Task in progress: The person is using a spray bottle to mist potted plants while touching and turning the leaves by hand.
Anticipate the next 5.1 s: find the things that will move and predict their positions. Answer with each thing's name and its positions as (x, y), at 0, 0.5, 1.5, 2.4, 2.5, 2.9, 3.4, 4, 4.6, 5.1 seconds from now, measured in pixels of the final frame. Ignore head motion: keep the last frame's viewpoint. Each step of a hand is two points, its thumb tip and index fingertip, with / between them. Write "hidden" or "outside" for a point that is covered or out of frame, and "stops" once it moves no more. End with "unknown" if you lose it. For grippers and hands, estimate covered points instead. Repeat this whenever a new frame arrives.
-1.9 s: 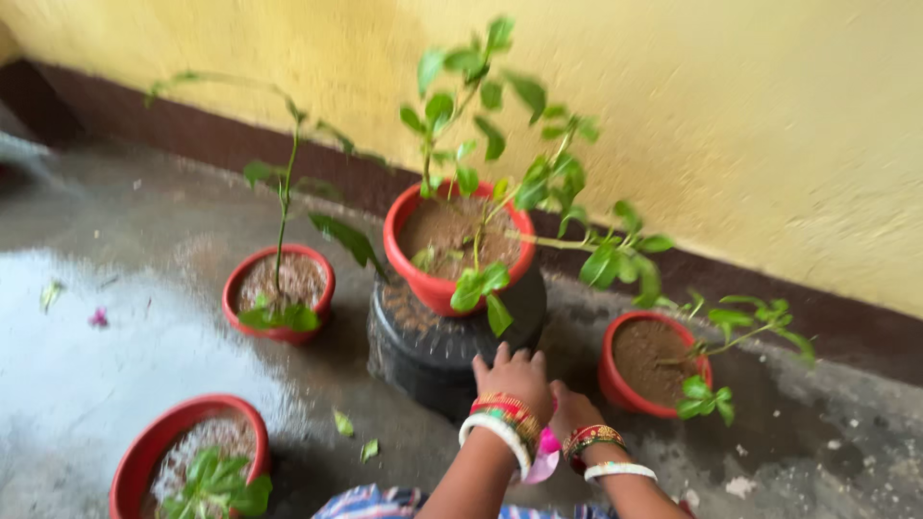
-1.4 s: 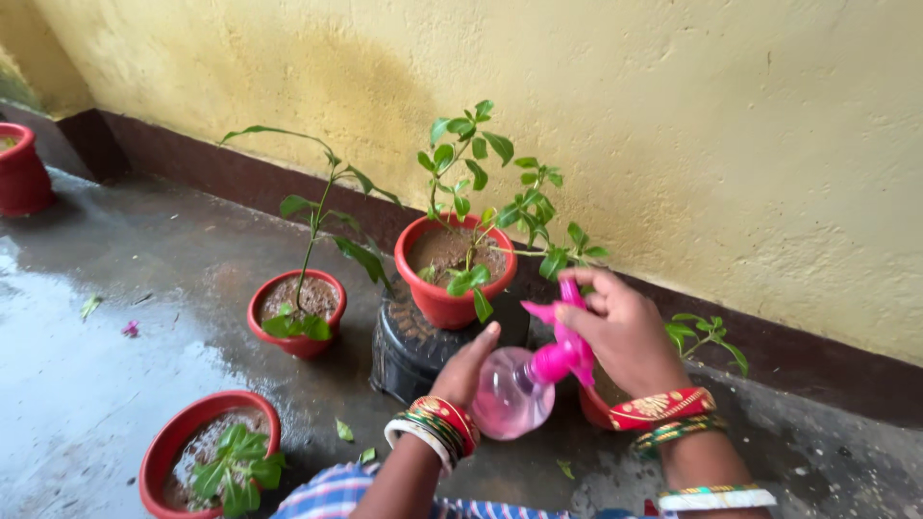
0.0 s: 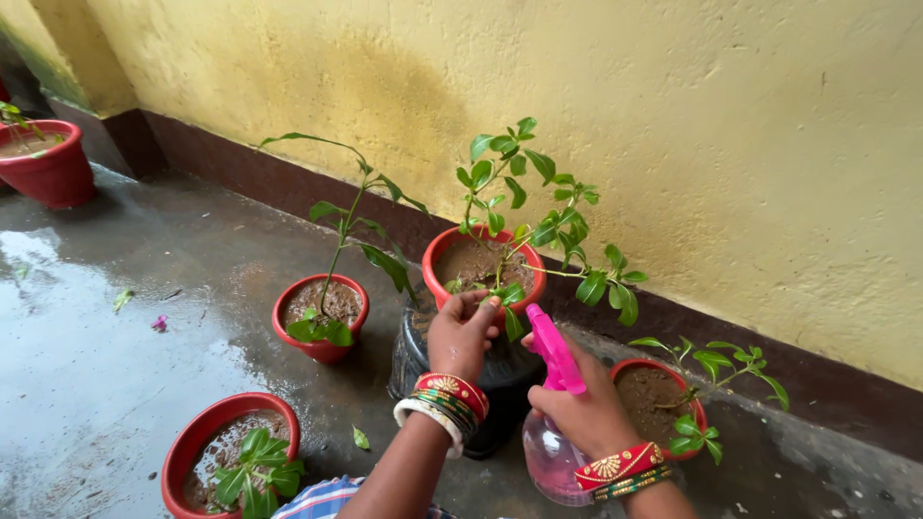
clear spray bottle with pink trigger: (561, 415) (554, 418) (553, 420) (547, 428) (546, 427) (548, 425) stops
left hand: (492, 302)/(488, 296) (509, 307)/(489, 286) (491, 305)/(488, 286) (494, 314)/(497, 287) (487, 309)/(495, 291) (479, 306)/(486, 284) (490, 316)/(487, 289) (493, 325)/(484, 286) (491, 333)/(481, 279) (481, 316)/(468, 283)
right hand: (538, 392)/(528, 340) (530, 399)/(524, 347) (529, 398)/(521, 355) (524, 401)/(516, 351) (524, 402)/(517, 360) (524, 399)/(518, 350) (527, 398)/(519, 348) (529, 399)/(523, 352) stops

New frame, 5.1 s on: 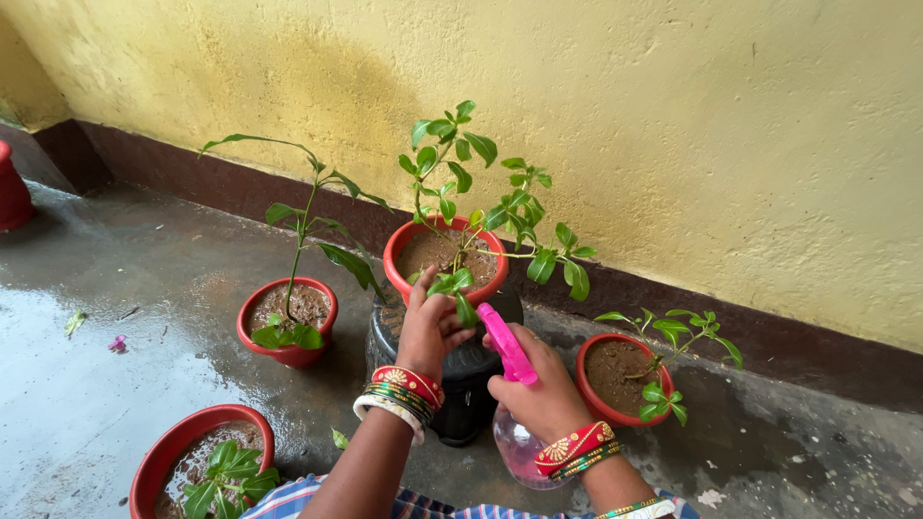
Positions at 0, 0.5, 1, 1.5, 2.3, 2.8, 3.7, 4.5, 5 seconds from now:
clear spray bottle with pink trigger: (524, 404) (525, 392) (527, 383) (517, 380) (533, 387) (508, 379) (510, 366) (521, 371) (533, 377)
left hand: (446, 300)/(433, 269) (433, 294)/(396, 290) (427, 298)/(407, 296) (408, 288)/(405, 295) (391, 286)/(394, 292) (446, 281)/(454, 277) (449, 283)/(450, 280) (464, 291)/(473, 285) (473, 286)/(451, 257)
right hand: (499, 380)/(490, 336) (503, 373)/(492, 327) (508, 377)/(498, 333) (504, 381)/(492, 328) (510, 368)/(502, 330) (486, 354)/(480, 309) (484, 345)/(477, 301) (493, 352)/(482, 305) (504, 360)/(493, 310)

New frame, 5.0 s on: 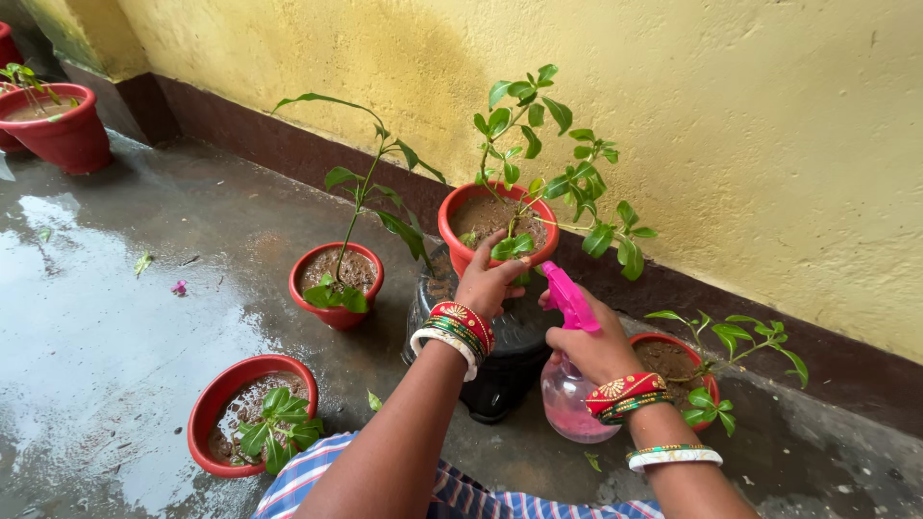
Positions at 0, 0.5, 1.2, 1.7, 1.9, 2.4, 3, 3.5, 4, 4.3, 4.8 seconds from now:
clear spray bottle with pink trigger: (580, 359) (579, 362) (580, 359) (631, 363) (628, 370) (618, 379) (596, 371) (556, 359) (556, 335) stops
left hand: (526, 262)/(504, 233) (511, 258)/(521, 246) (522, 261)/(515, 236) (588, 252)/(602, 240) (574, 256)/(577, 241) (567, 262)/(570, 250) (517, 261)/(509, 222) (496, 255)/(498, 247) (500, 174)/(492, 163) (534, 188)/(532, 153) (503, 205)/(486, 194)
right hand: (552, 338)/(545, 288) (552, 341)/(541, 296) (550, 339)/(543, 302) (608, 335)/(609, 294) (608, 346)/(607, 301) (592, 350)/(588, 301) (571, 345)/(566, 302) (530, 336)/(523, 298) (536, 313)/(531, 261) (539, 311)/(538, 257) (533, 303)/(530, 257)

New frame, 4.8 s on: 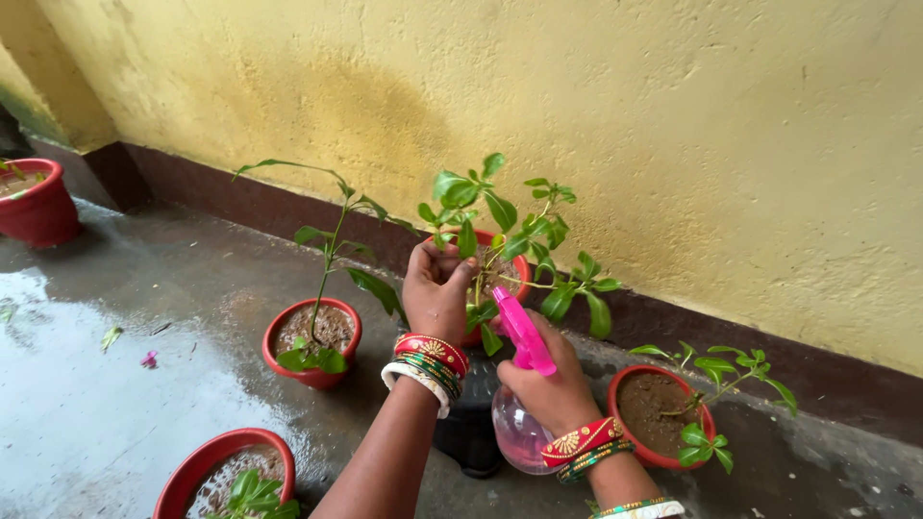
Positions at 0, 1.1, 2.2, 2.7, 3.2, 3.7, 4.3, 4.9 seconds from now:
clear spray bottle with pink trigger: (532, 392) (546, 407) (623, 454) (597, 453) (594, 437) (591, 419) (583, 423) (570, 433)
left hand: (470, 260)/(452, 250) (495, 291)/(494, 269) (568, 322)/(577, 323) (555, 328)/(555, 329) (527, 304)/(508, 285) (540, 285)/(530, 265) (526, 303)/(517, 289) (513, 307)/(513, 295)
right hand: (507, 364)/(499, 314) (524, 372)/(520, 323) (598, 418)/(597, 369) (571, 419)/(573, 369) (572, 406)/(572, 358) (568, 388)/(566, 340) (557, 395)/(552, 344) (541, 406)/(535, 363)

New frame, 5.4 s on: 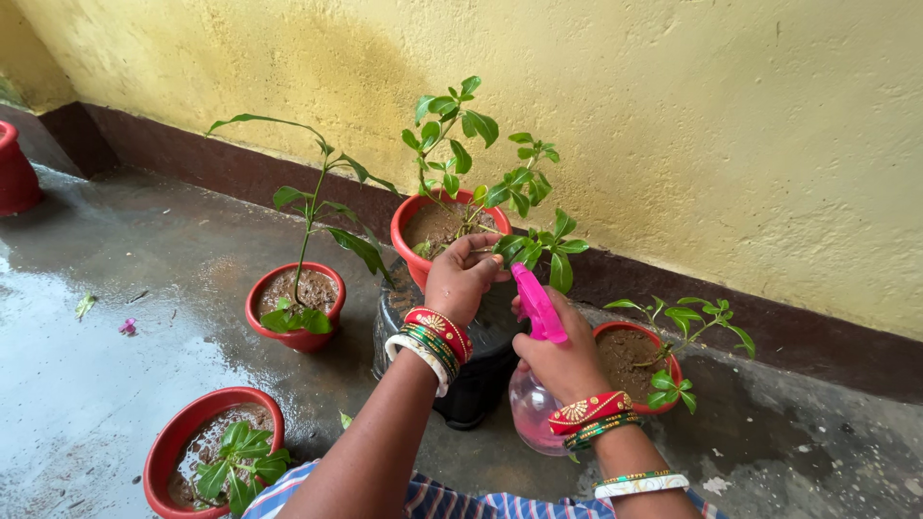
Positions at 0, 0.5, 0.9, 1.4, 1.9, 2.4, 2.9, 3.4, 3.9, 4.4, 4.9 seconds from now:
clear spray bottle with pink trigger: (547, 365) (521, 336) (502, 324) (492, 353) (509, 376) (505, 378) (506, 383) (506, 383) (504, 381) (510, 379) (522, 383)
left hand: (497, 259)/(500, 239) (509, 327)/(502, 254) (538, 356)/(475, 237) (527, 355)/(498, 260) (564, 368)/(531, 292) (559, 360)/(521, 289) (561, 366)/(520, 298) (559, 372)/(525, 306) (557, 369)/(515, 301) (563, 369)/(523, 291) (574, 375)/(536, 296)
right hand: (519, 341)/(518, 302) (504, 289)/(519, 263) (470, 279)/(504, 255) (581, 261)/(597, 225) (596, 223)/(569, 225) (550, 250)/(535, 242) (546, 260)/(527, 257) (542, 267)/(533, 249) (567, 255)/(541, 251) (588, 275)/(581, 246) (569, 284)/(571, 259)

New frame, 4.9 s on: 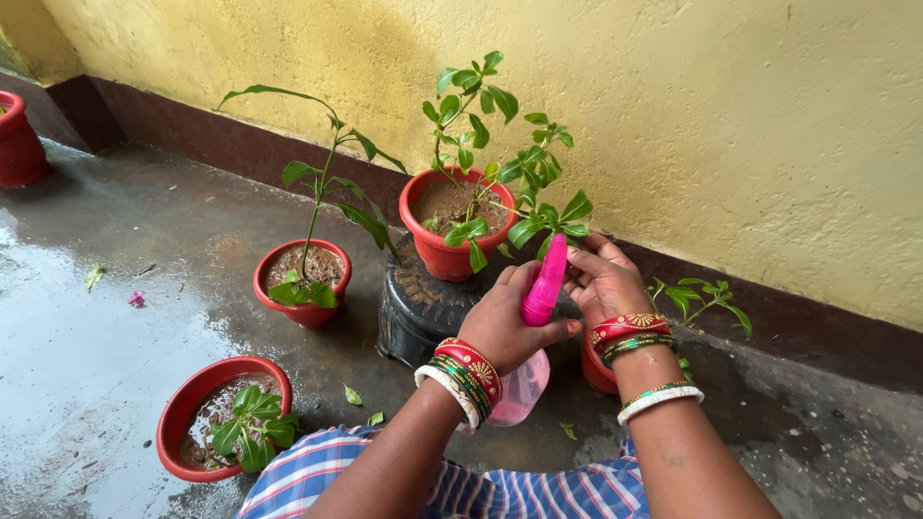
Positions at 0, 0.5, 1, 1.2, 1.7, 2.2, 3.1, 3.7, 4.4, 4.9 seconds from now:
clear spray bottle with pink trigger: (528, 340) (529, 340) (526, 341) (525, 341) (511, 339) (490, 301) (503, 302) (538, 306) (531, 329) (527, 337)
left hand: (578, 331)/(542, 260) (577, 336)/(539, 262) (573, 330)/(535, 262) (570, 334)/(536, 269) (556, 330)/(522, 265) (530, 271)/(483, 221) (477, 257)/(475, 229) (499, 297)/(500, 304) (480, 254)/(485, 252) (477, 254)/(480, 247)
right hand: (573, 251)/(575, 229) (569, 244)/(569, 225) (568, 248)/(573, 230) (571, 243)/(574, 231) (572, 241)/(576, 222) (535, 275)/(531, 251) (491, 314)/(490, 269) (514, 294)/(528, 227) (509, 318)/(498, 272) (503, 324)/(499, 268)

